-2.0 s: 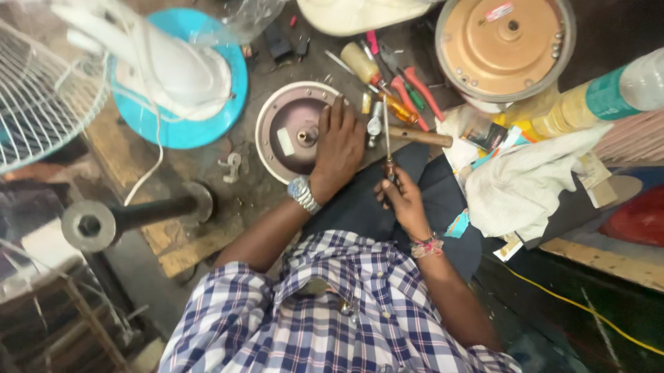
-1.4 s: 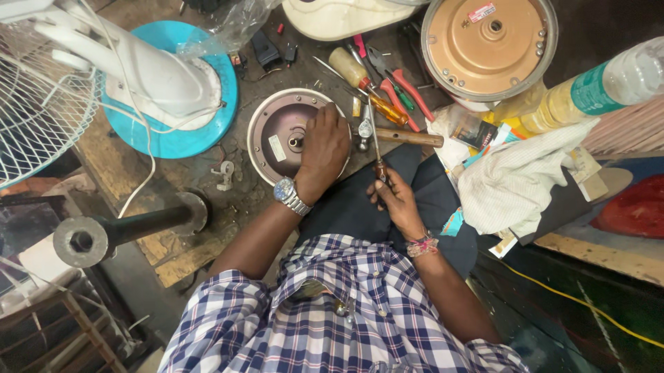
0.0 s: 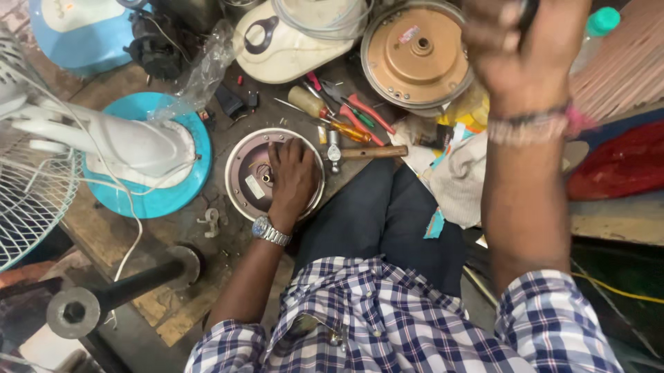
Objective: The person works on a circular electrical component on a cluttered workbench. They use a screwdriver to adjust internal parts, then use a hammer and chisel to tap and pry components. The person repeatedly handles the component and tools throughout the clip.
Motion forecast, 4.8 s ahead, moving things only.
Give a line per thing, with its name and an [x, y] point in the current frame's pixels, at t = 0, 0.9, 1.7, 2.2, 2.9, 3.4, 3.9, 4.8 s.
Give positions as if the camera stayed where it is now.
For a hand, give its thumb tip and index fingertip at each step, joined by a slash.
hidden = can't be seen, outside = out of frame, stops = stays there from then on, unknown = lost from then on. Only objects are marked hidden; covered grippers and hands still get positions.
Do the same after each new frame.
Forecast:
left hand: [314, 162]/[309, 149] [314, 160]/[308, 146] [314, 159]/[310, 148] [315, 160]/[309, 148] [312, 161]/[307, 148] [281, 217]/[275, 209] [218, 249]/[218, 239] [283, 186]/[254, 140]

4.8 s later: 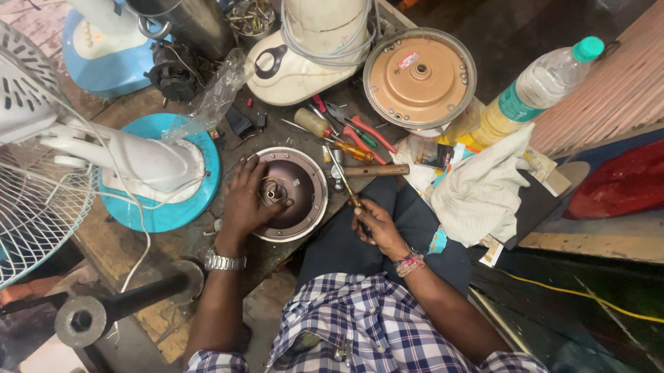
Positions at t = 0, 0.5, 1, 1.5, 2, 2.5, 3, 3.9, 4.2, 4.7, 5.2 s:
long screwdriver with black and amber handle: [348, 188] [349, 187] [350, 188] [370, 163] [348, 179] [328, 181] [323, 182] [305, 177] [320, 172] [296, 179] [294, 187]
left hand: [288, 205]/[262, 161] [291, 201]/[250, 176] [284, 212]/[252, 211] [288, 207]/[254, 165] [295, 200]/[263, 182] [293, 198]/[261, 181] [293, 197]/[261, 181] [293, 195]/[262, 179] stops
right hand: [358, 210]/[350, 205] [358, 208]/[350, 203] [357, 208]/[350, 203] [386, 190]/[393, 171] [363, 174]/[382, 146] [340, 177]/[349, 151] [328, 178]/[334, 153] [297, 169]/[292, 156] [301, 169]/[307, 164] [282, 190]/[287, 164] [285, 184]/[296, 160]

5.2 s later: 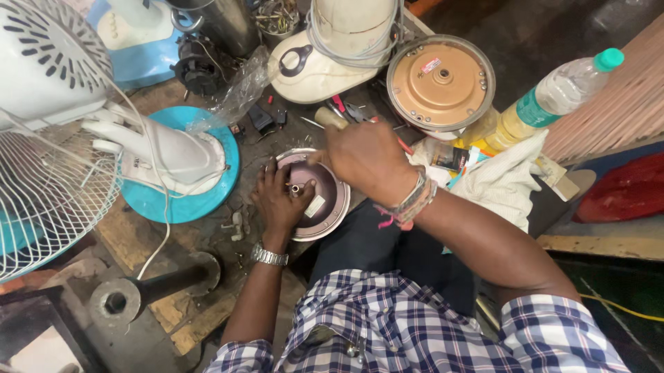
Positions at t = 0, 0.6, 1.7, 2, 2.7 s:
long screwdriver with black and amber handle: [334, 165] [331, 173] [394, 140] [380, 131] [374, 131]
left hand: [313, 184]/[289, 164] [310, 186]/[286, 166] [308, 187]/[284, 168] [309, 187]/[284, 168] [344, 195]/[345, 184]
right hand: [319, 165]/[331, 144] [336, 174]/[325, 150] [415, 154]/[424, 144] [394, 155]/[391, 140] [362, 211]/[360, 205]

